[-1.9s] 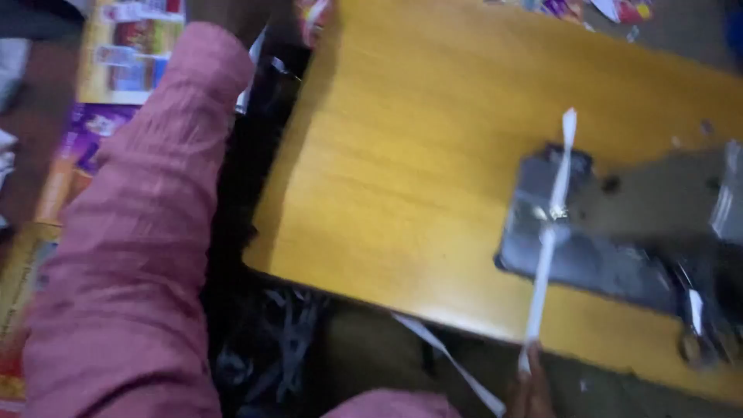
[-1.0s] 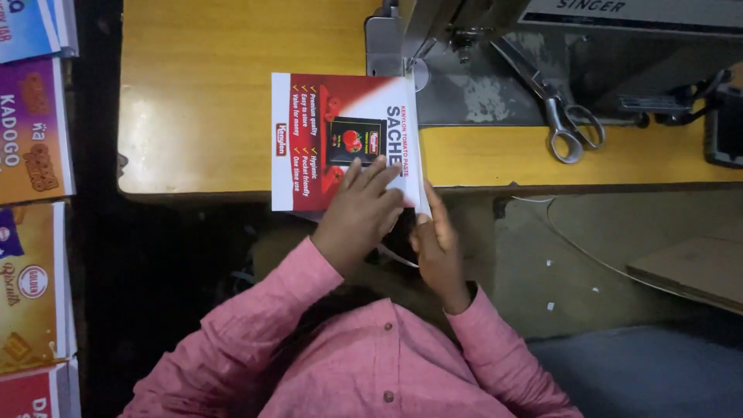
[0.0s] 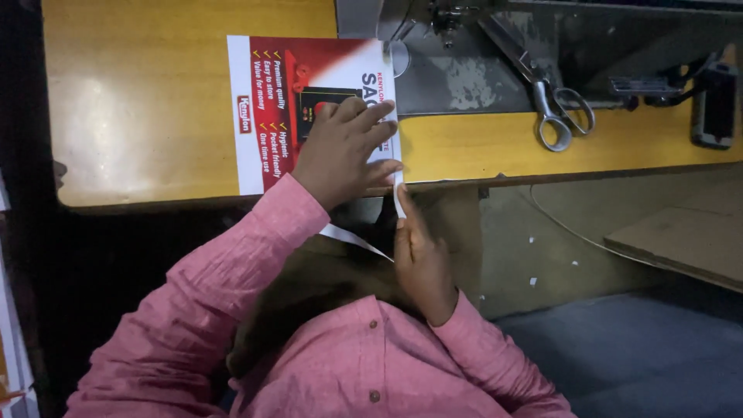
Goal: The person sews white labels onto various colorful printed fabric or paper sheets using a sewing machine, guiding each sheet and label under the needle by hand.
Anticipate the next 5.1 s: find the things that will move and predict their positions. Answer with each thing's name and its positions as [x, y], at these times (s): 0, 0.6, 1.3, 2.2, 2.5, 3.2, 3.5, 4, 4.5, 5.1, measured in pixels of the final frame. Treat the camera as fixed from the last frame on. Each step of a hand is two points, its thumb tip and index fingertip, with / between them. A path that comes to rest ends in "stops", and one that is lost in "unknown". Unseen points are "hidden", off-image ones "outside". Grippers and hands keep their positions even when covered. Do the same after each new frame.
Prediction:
long white ribbon: [398, 180] [393, 150] [388, 102] [389, 82] [395, 116] [392, 150] [394, 157] [386, 140] [397, 141] [394, 153]
red tomato sachet flyer: [313, 114] [307, 79] [302, 27] [298, 10] [299, 14] [296, 2] stops
left hand: [402, 166]/[396, 129] [383, 152]/[394, 147] [376, 104]/[381, 105] [372, 68]/[377, 64] [377, 98]/[394, 86] [400, 124]/[389, 99] [392, 134]/[392, 122] [229, 97]/[228, 77] outside [183, 104]/[183, 111]
right hand: [399, 225]/[394, 186] [404, 196]/[395, 161] [398, 137]/[388, 103] [395, 91]/[387, 66] [405, 133]/[396, 103] [399, 213]/[397, 173] [403, 223]/[398, 181] [397, 221]/[399, 185] stops

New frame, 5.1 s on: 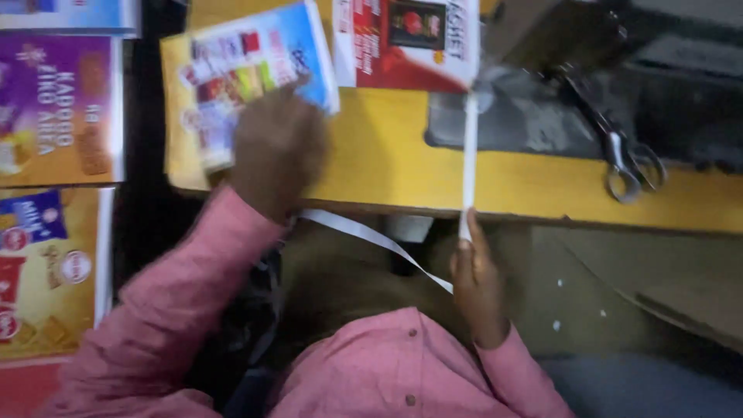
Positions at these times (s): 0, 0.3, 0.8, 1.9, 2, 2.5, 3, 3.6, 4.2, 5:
long white ribbon: [469, 180] [469, 196] [475, 210] [477, 209] [477, 207] [477, 208] [484, 212] [477, 211] stops
blue and yellow Zesta flyer: [250, 93] [378, 158] [383, 167] [377, 169] [378, 169] [379, 164] stops
left hand: [310, 114]/[308, 120] [459, 228]/[454, 216] [452, 200]/[459, 181] [469, 184]/[482, 156] [473, 186]/[483, 157] [479, 196]/[484, 156] [479, 197]/[484, 158] [485, 197]/[490, 150] [481, 199]/[483, 152] [473, 202]/[487, 149]
right hand: [467, 245]/[471, 212] [481, 241]/[475, 206] [486, 246]/[481, 211] [468, 260]/[478, 221] [468, 262]/[478, 221] [466, 264]/[477, 221] [479, 256]/[483, 217] [468, 261]/[478, 219] stops

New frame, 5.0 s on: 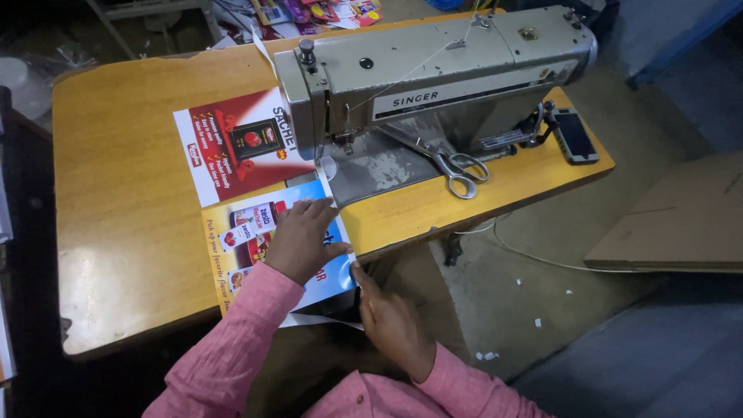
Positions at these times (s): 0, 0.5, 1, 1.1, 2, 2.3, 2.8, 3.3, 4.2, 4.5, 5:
long white ribbon: [351, 255] [351, 258] [352, 258] [352, 257] [349, 253] [347, 253] [343, 239] [337, 230] [334, 216] [338, 239] [338, 237]
blue and yellow Zesta flyer: [279, 250] [278, 252] [287, 250] [285, 250] [283, 245] [280, 246] [275, 229] [270, 214] [260, 180] stops
left hand: [348, 248]/[340, 204] [349, 249]/[340, 210] [351, 250]/[339, 216] [351, 250]/[338, 216] [352, 248]/[338, 219] [352, 246]/[337, 217] [346, 227]/[331, 202] [332, 239]/[342, 229] [324, 206]/[329, 196] [335, 241]/[342, 228] [204, 272]/[205, 258]
right hand: [363, 299]/[355, 262] [361, 299]/[356, 264] [362, 299]/[355, 268] [363, 297]/[355, 269] [365, 294]/[350, 264] [364, 292]/[350, 263] [355, 277]/[345, 246] [347, 258]/[335, 235] [335, 224]/[328, 209] [352, 275]/[341, 247] [358, 291]/[355, 265]

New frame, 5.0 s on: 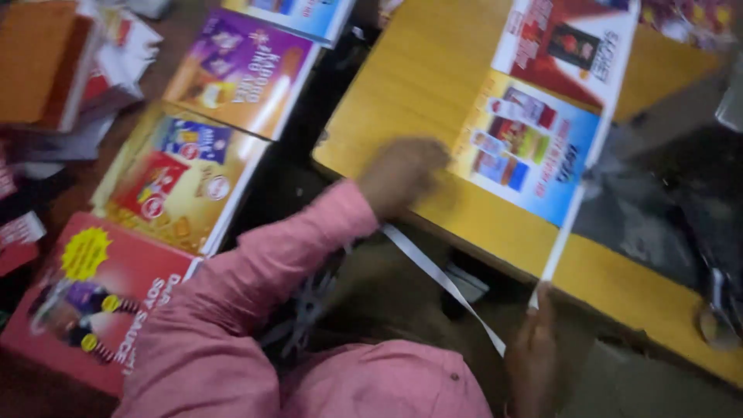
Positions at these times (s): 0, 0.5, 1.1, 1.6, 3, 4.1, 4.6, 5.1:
long white ribbon: [557, 250] [556, 246] [554, 250] [557, 263] [569, 244] [565, 269] [561, 267] [558, 262]
purple and orange Kadogo flyer: [241, 73] [235, 65] [260, 46] [433, 181] [435, 163] [473, 211] [471, 206] [470, 206]
left hand: [434, 180]/[445, 170] [291, 126]/[280, 111] [277, 83]/[279, 93] [522, 271]/[504, 238] [569, 236]/[577, 207] [520, 314]/[545, 280] [554, 248]/[563, 229] [567, 259]/[578, 229]
right hand: [536, 308]/[543, 283] [530, 307]/[542, 279] [528, 309]/[543, 282] [537, 311]/[550, 276] [553, 282]/[563, 248] [568, 297]/[571, 266] [549, 297]/[564, 269] [536, 300]/[552, 271]

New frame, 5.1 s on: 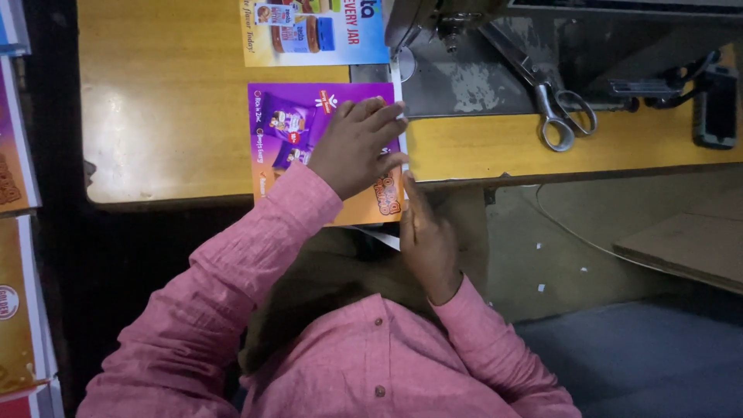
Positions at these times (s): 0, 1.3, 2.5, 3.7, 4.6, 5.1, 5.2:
long white ribbon: [405, 166] [399, 173] [395, 162] [392, 131] [385, 187] stops
purple and orange Kadogo flyer: [325, 154] [322, 155] [315, 104] [310, 59] [311, 73] stops
golden biscuit flyer: [15, 304] hidden hidden hidden outside outside outside
left hand: [411, 159]/[407, 125] [404, 160]/[397, 121] [381, 163]/[393, 161] [388, 154]/[400, 144] [37, 363]/outside outside outside
right hand: [407, 212]/[405, 178] [401, 213]/[403, 183] [406, 200]/[395, 169] [402, 173]/[396, 151] [389, 251]/[400, 219] [393, 252]/[399, 219] [396, 252]/[400, 218]

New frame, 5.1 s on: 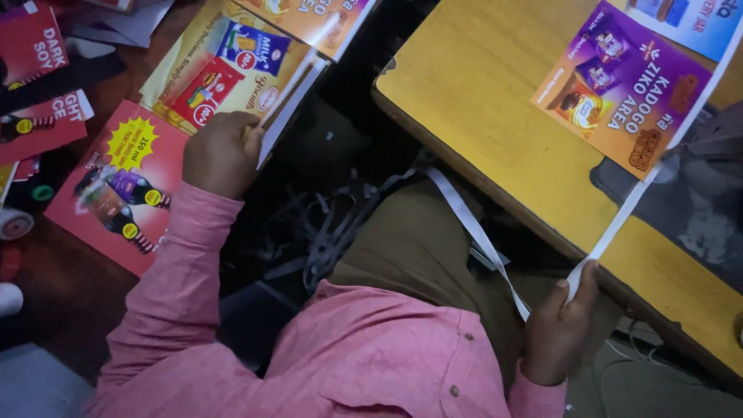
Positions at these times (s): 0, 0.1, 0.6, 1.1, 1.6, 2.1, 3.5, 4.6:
long white ribbon: [611, 232] [613, 230] [609, 245] [618, 247] [605, 260] [608, 262] [626, 233] [601, 258]
golden biscuit flyer: [234, 77] [234, 75] [495, 115] [544, 200] [539, 199] [538, 201] [560, 170] [576, 156]
left hand: [259, 130]/[255, 122] [243, 117]/[242, 121] [523, 145]/[517, 152] [601, 297]/[580, 264] [600, 235]/[623, 217] [599, 240]/[625, 221] [629, 219]/[639, 193] [608, 246]/[619, 218]
right hand: [567, 285]/[594, 266] [569, 287]/[593, 265] [580, 290]/[599, 263] [611, 294]/[589, 271] [589, 293]/[605, 270] [593, 295]/[606, 271] [614, 259]/[625, 235] [591, 282]/[609, 252]

